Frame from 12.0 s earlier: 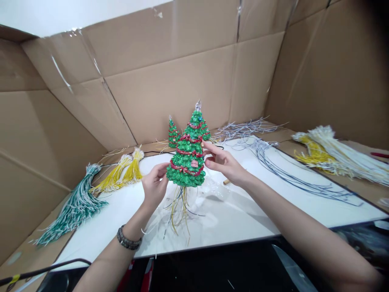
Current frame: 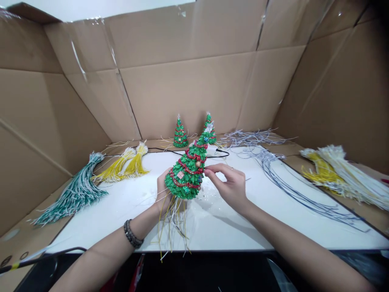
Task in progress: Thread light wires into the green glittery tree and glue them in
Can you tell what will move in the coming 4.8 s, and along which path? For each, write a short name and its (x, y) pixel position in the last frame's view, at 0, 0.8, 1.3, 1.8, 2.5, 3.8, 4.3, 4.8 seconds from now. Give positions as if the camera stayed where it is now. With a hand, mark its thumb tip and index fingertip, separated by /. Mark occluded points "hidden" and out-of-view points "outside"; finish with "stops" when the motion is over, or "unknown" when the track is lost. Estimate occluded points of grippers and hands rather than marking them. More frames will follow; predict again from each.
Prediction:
green glittery Christmas tree with light wires: (199, 173) (206, 168) (203, 170) (210, 160) (218, 159) (212, 162) stops
right hand: (205, 172)/(204, 173) (216, 199)/(207, 155) (217, 185)/(198, 165) (220, 158)/(204, 157) (232, 149)/(210, 153) (222, 155)/(208, 158) (221, 158)/(206, 161) (222, 158)/(206, 161)

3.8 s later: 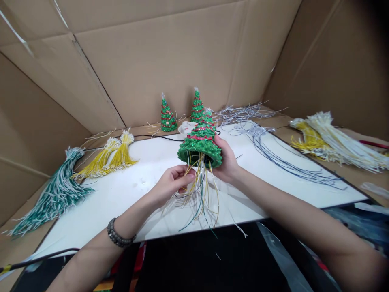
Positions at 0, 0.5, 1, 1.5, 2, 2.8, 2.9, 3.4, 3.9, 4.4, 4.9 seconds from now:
left hand: (200, 176)/(195, 177) (198, 177)/(190, 180) (201, 180)/(191, 179) (199, 180)/(189, 178) (198, 179)/(193, 177) (200, 181)/(196, 184) (202, 181)/(197, 183) (206, 182)/(200, 185) (206, 183)/(198, 187) (197, 173)/(192, 177) (192, 171)/(185, 174)
right hand: (212, 134)/(197, 139) (211, 136)/(195, 143) (212, 136)/(196, 143) (211, 138)/(197, 146) (209, 139)/(195, 142) (207, 141)/(193, 146) (206, 141)/(192, 146) (205, 141)/(192, 145) (208, 140)/(193, 145) (213, 135)/(201, 141) (213, 135)/(200, 142)

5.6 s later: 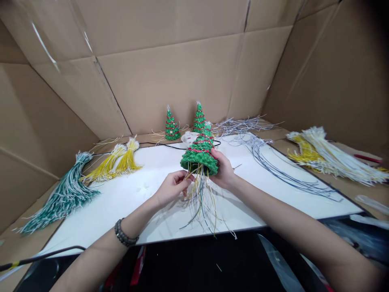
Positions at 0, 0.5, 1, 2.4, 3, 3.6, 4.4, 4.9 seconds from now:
left hand: (195, 180)/(193, 181) (199, 186)/(193, 184) (200, 188)/(192, 188) (196, 184)/(191, 182) (198, 185)/(191, 189) (207, 194)/(203, 183) (208, 196)/(199, 187) (206, 201)/(205, 189)
right hand: (209, 148)/(197, 149) (208, 149)/(196, 150) (207, 150)/(195, 152) (206, 153)/(194, 152) (205, 154)/(194, 151) (206, 153)/(192, 153) (204, 158)/(192, 156) (209, 163)/(191, 158)

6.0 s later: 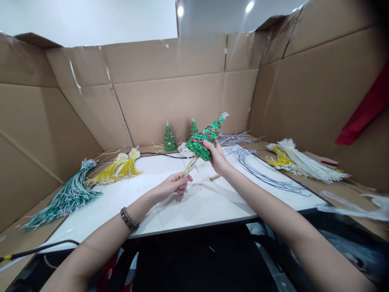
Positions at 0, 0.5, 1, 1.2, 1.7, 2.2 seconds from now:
green glittery Christmas tree with light wires: (205, 138) (177, 117) (136, 115) (140, 119) (155, 137) (155, 140)
left hand: (192, 178)/(191, 180) (160, 135)/(147, 125) (150, 116)/(129, 109) (148, 117)/(130, 113) (159, 138)/(151, 133) (161, 140)/(152, 138)
right hand: (202, 141)/(205, 136) (172, 135)/(180, 109) (147, 120)/(142, 100) (163, 139)/(156, 116) (193, 168)/(192, 167) (200, 166)/(197, 165)

